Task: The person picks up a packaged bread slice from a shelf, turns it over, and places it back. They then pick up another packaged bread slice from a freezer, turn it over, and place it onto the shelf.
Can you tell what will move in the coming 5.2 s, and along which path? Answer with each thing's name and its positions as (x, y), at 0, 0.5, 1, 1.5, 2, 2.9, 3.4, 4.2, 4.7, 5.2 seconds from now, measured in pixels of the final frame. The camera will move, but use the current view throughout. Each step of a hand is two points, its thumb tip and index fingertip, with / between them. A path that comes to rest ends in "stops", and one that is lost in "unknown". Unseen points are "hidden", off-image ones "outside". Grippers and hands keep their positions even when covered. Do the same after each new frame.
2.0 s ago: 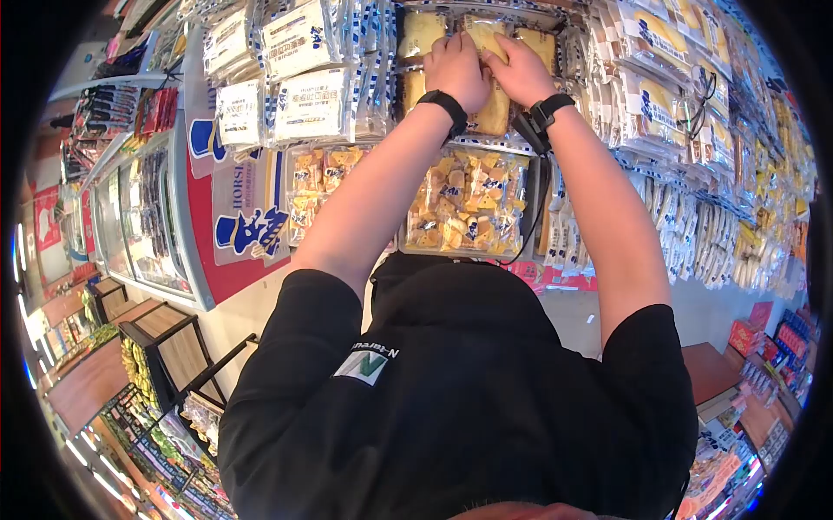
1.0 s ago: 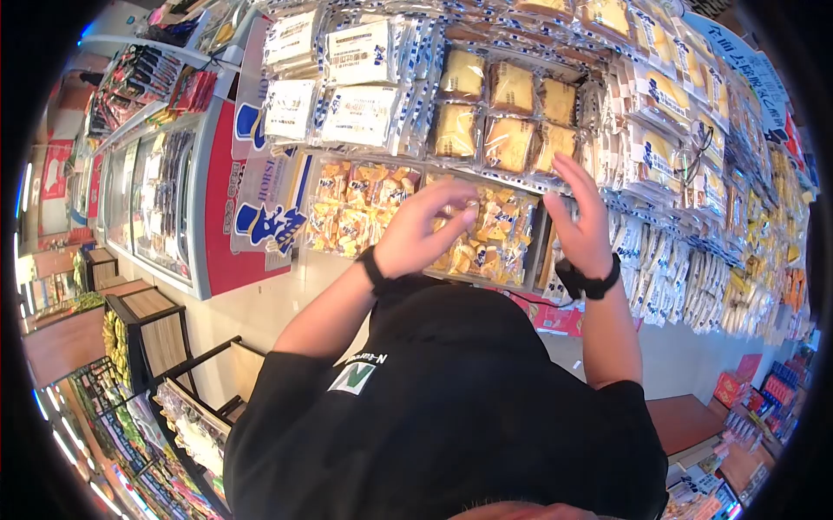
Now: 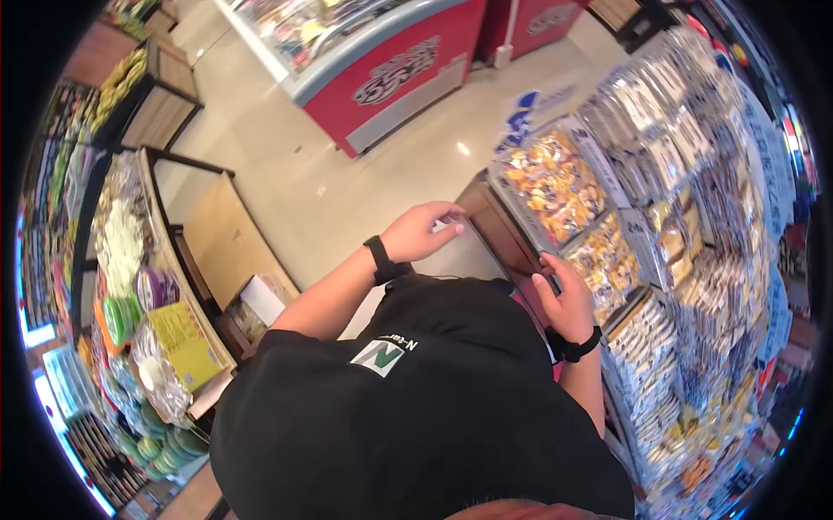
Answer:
packaged yellow bread slice: hidden hidden (310, 30) (310, 30) (310, 30) (310, 31) (299, 31) (307, 41) (344, 82) (416, 205)
left hand: (460, 229)/(461, 214) (307, 255)/(307, 242) (283, 245)/(281, 237) (275, 110)/(275, 107) (277, 62)/(281, 64) (301, 29)/(297, 36) (293, 27)/(290, 32) (287, 35)/(302, 35) (326, 79)/(341, 65) (388, 192)/(415, 183)
right hand: (540, 277)/(546, 256) (396, 243)/(394, 221) (348, 188)/(344, 173) (311, 53)/(313, 46) (333, 57)/(337, 51) (301, 34)/(319, 33) (300, 37)/(316, 34) (317, 46)/(323, 50) (358, 100)/(363, 79) (412, 233)/(430, 221)

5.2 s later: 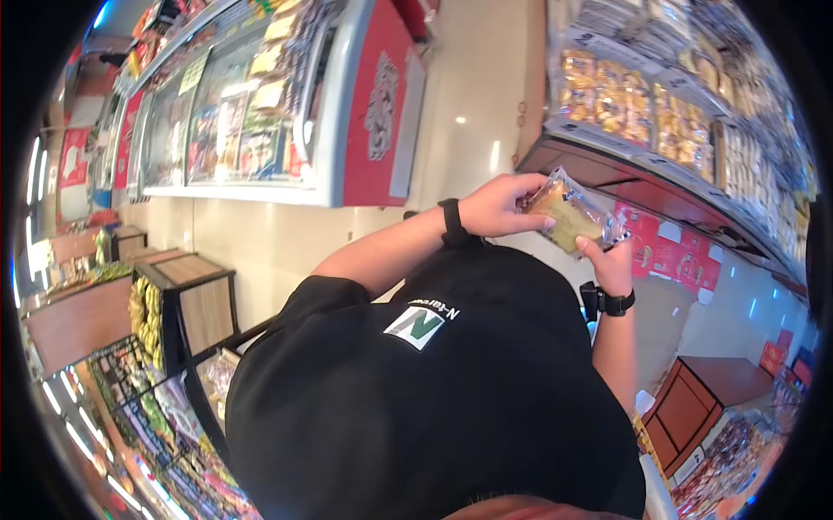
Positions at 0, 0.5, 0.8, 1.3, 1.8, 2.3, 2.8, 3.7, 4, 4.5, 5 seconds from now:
packaged yellow bread slice: (570, 216) (653, 253) (675, 237) (734, 194) (737, 149) (738, 108) (731, 68) (724, 57) stops
left hand: (550, 227)/(558, 199) (656, 235)/(662, 220) (678, 198)/(679, 209) (739, 157)/(737, 169) (738, 126)/(732, 117) (735, 95)/(724, 80) (737, 71)/(717, 44) (735, 77)/(733, 62) (732, 77)/(730, 62) (767, 92)/(766, 81) (747, 131)/(744, 126)
right hand: (579, 241)/(581, 218) (659, 279)/(656, 262) (685, 268)/(678, 256) (736, 229)/(728, 216) (733, 177)/(728, 172) (744, 135)/(740, 138) (737, 88)/(735, 92) (741, 86)/(733, 86) (741, 93)/(733, 91) (761, 132)/(753, 122) (758, 151)/(751, 153)

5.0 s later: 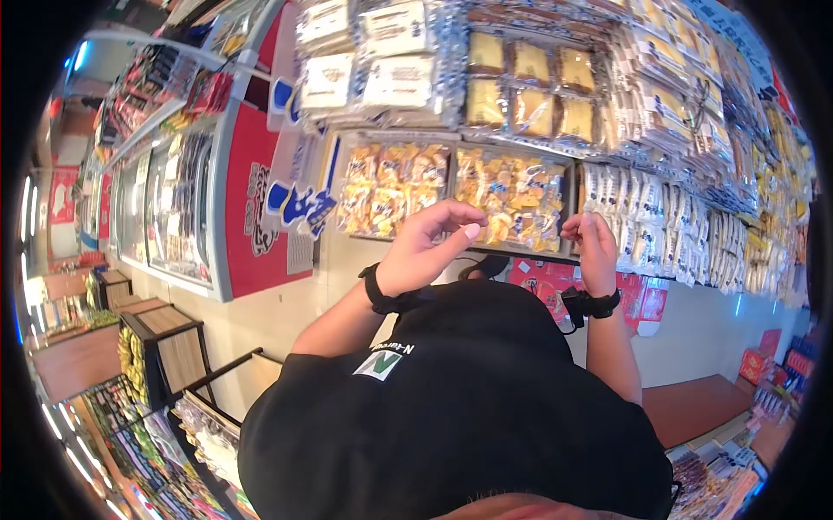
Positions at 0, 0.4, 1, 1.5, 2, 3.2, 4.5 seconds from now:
left hand: (474, 232)/(481, 219) (329, 219)/(339, 216) (288, 318)/(301, 316) (257, 372)/(261, 368) (268, 365)/(271, 360) (184, 285)/(190, 281) (166, 240)/(170, 240)
right hand: (587, 218)/(573, 224) (494, 260)/(493, 248) (413, 300)/(411, 276) (319, 323)/(318, 318) (266, 321)/(262, 311) (199, 255)/(201, 251) (185, 226)/(189, 227)

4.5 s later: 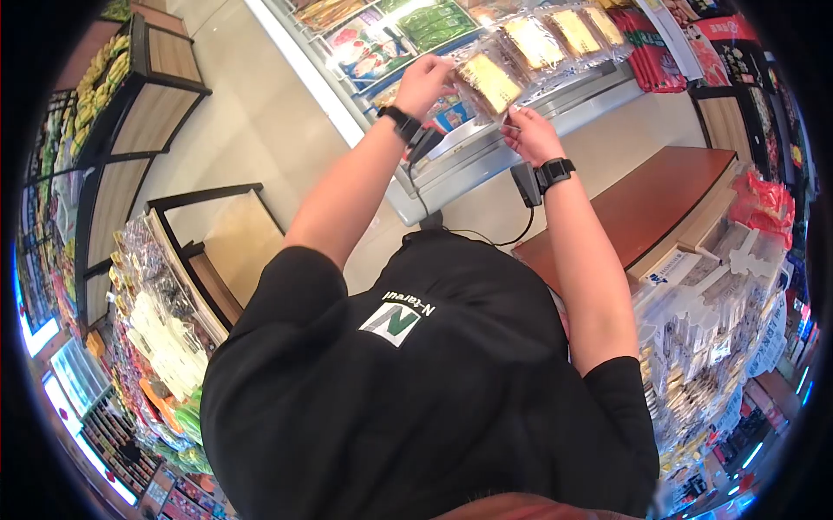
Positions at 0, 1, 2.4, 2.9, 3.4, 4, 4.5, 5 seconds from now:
packaged yellow bread slice: (489, 82) (572, 261) (594, 450) (623, 440) (650, 423) (694, 371) (701, 353) (703, 347)
left hand: (451, 62)/(452, 68) (553, 232)/(547, 232) (604, 457)/(613, 444) (638, 440)/(641, 430) (665, 423)/(666, 414) (688, 385)/(694, 371) (691, 365)/(691, 364) (695, 359)/(696, 357)
right hand: (510, 107)/(508, 114) (591, 289)/(587, 293) (576, 459)/(579, 453) (606, 451)/(608, 444) (645, 434)/(653, 428) (689, 384)/(689, 374) (692, 368)/(702, 363) (702, 363)/(711, 354)

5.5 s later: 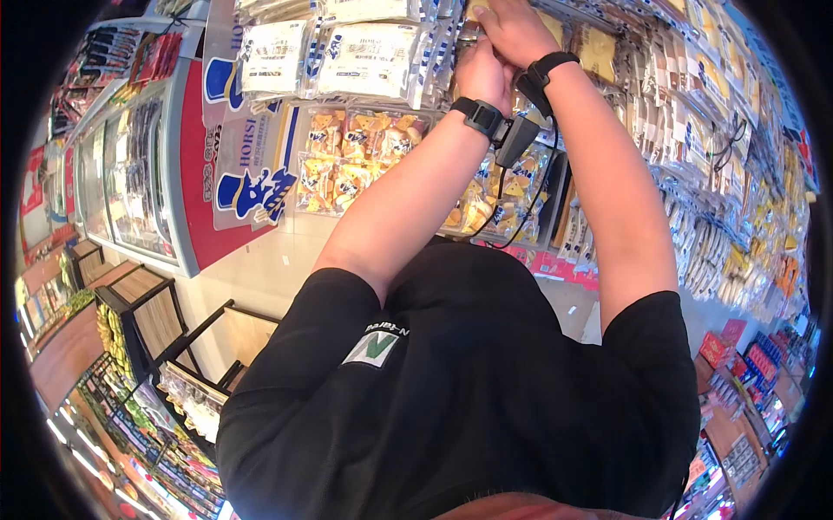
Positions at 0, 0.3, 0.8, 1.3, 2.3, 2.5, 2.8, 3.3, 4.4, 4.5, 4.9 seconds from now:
left hand: (485, 35)/(500, 31) (491, 37)/(506, 34) (538, 102)/(539, 92) (426, 249)/(432, 234) (268, 359)/(268, 350) (266, 369)/(267, 361) (265, 374)/(267, 368) (204, 330)/(210, 323) (138, 243)/(142, 239) (135, 235)/(141, 230) (132, 216)/(138, 212)
right hand: (484, 10)/outside (502, 14)/outside (599, 194)/(595, 166) (527, 266)/(525, 248) (274, 363)/(269, 351) (263, 368)/(256, 357) (242, 362)/(236, 353) (177, 328)/(174, 319) (150, 229)/(157, 226) (147, 225)/(154, 223) (143, 214)/(151, 212)

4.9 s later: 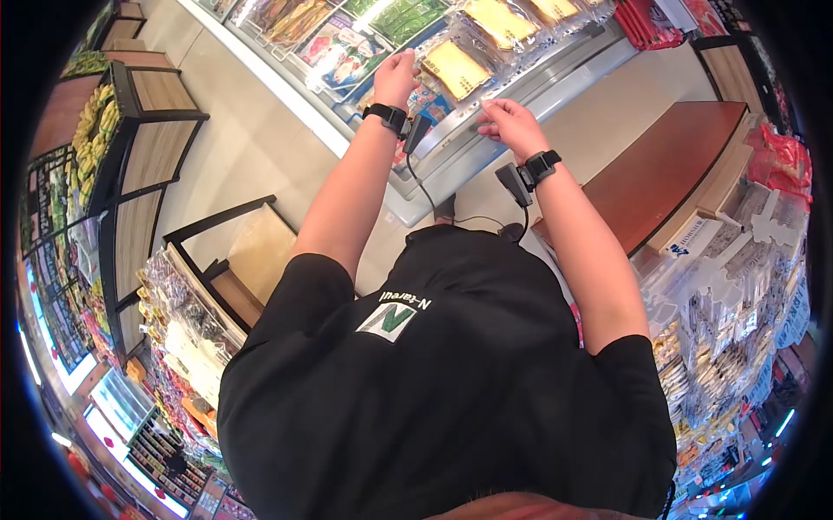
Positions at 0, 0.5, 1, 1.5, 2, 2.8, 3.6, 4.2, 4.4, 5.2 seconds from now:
packaged yellow bread slice: (454, 69) (451, 93) (513, 167) (567, 278) (573, 383) (588, 424) (643, 423) (684, 383) (700, 372) (728, 329)
left hand: (410, 50)/(411, 55) (401, 80)/(404, 83) (476, 137)/(479, 143) (566, 251)/(562, 249) (599, 374)/(595, 370) (609, 421)/(610, 414) (660, 421)/(659, 415) (691, 388)/(693, 375) (703, 380)/(707, 361) (720, 352)/(724, 335)
right hand: (485, 103)/(482, 109) (480, 113)/(483, 122) (544, 191)/(541, 198) (582, 305)/(575, 306) (559, 406)/(560, 400) (566, 431)/(564, 430) (630, 432)/(631, 425) (679, 398)/(678, 392) (694, 387)/(693, 381) (724, 339)/(719, 334)

